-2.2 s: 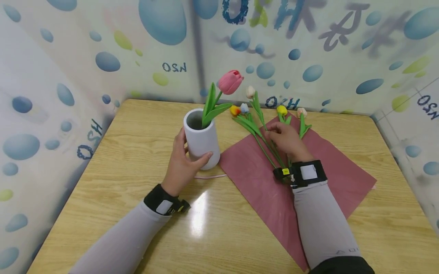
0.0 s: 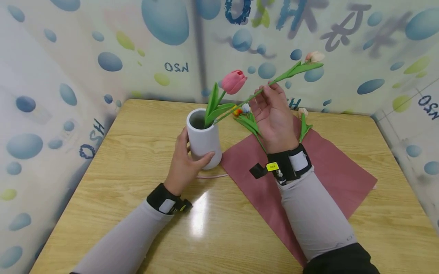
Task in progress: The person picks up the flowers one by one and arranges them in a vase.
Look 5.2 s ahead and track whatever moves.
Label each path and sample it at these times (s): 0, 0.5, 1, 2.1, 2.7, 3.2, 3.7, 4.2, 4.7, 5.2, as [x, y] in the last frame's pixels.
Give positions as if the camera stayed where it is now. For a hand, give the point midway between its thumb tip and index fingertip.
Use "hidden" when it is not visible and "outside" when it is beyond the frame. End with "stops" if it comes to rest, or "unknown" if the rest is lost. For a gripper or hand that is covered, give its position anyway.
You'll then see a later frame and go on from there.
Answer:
white tulip: [270, 84] [257, 71] [242, 63] [209, 87] [206, 95] stops
right hand: [266, 85] [238, 83] [217, 96] [209, 115] [211, 116] [236, 109] [259, 113] [261, 125] [260, 134] [260, 139]

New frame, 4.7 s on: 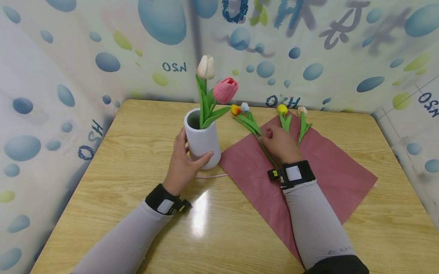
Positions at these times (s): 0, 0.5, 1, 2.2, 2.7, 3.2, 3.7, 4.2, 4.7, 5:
orange-yellow tulip: [256, 129] [256, 129] [257, 130] [258, 121] [262, 112] [266, 102] [277, 99] [282, 99] [291, 95] [295, 86]
right hand: [259, 133] [259, 138] [259, 140] [263, 130] [264, 123] [262, 118] [267, 114] [271, 110] [278, 103] [280, 92]

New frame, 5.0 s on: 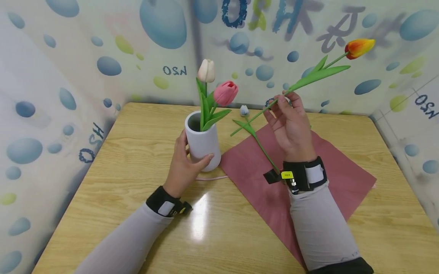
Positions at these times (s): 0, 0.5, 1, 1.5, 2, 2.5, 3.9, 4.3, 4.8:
white tulip: [205, 97] [205, 97] [205, 97] [205, 97] [205, 97] [205, 97] [205, 97] [205, 97] [202, 80]
orange-yellow tulip: [294, 88] [286, 70] [268, 61] [245, 71] [231, 73] [210, 83] [206, 104] stops
right hand: [279, 95] [267, 79] [245, 78] [221, 94] [211, 102] [208, 111] [213, 124] stops

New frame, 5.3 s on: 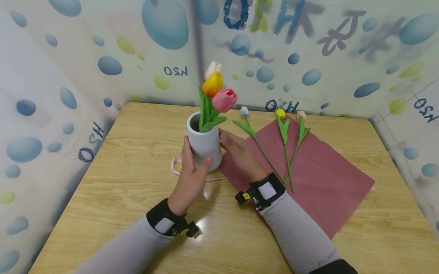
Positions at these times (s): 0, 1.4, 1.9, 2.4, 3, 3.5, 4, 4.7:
white tulip: [208, 78] [219, 101] [220, 101] [219, 104] [212, 115] [212, 118] [212, 118] [209, 121]
orange-yellow tulip: [209, 105] [208, 98] [209, 97] [205, 106] [194, 113] stops
pink tulip: [216, 112] [203, 119] [204, 119] [197, 120] [179, 115] [178, 112] [177, 113] [176, 106]
right hand: [214, 131] [214, 138] [213, 132] [211, 135] [212, 139] stops

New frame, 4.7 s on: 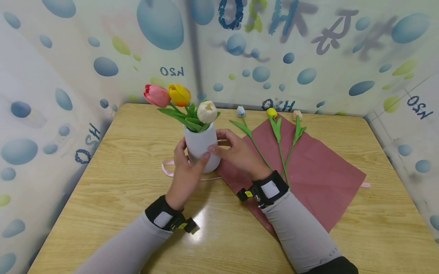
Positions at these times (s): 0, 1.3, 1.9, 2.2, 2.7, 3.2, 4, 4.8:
white tulip: [205, 120] [196, 121] [201, 119] [197, 120] [188, 118] [183, 118] [181, 115] [176, 102]
orange-yellow tulip: [189, 111] [186, 101] [188, 104] [187, 100] [190, 100] [188, 101] [188, 99] [191, 93]
pink tulip: [171, 106] [170, 95] [170, 96] [170, 93] [168, 81] [177, 70] [181, 70] [200, 83]

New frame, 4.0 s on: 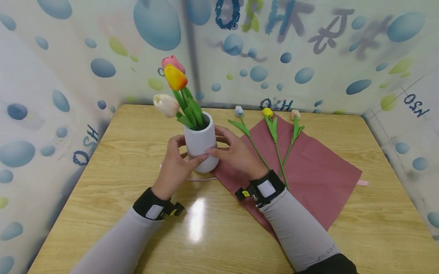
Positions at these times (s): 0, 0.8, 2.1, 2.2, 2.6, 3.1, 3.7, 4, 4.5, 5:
white tulip: [178, 116] [174, 102] stops
pale blue tulip: [251, 140] [251, 140] [251, 140] [251, 140] [249, 138] [251, 137] [254, 131] [248, 122] [251, 111] [260, 89]
pink tulip: [178, 70] [198, 83] stops
right hand: [205, 137] [208, 137] [244, 137] [246, 140] [252, 144] [252, 143] [254, 135] [246, 125] [246, 117] [255, 93]

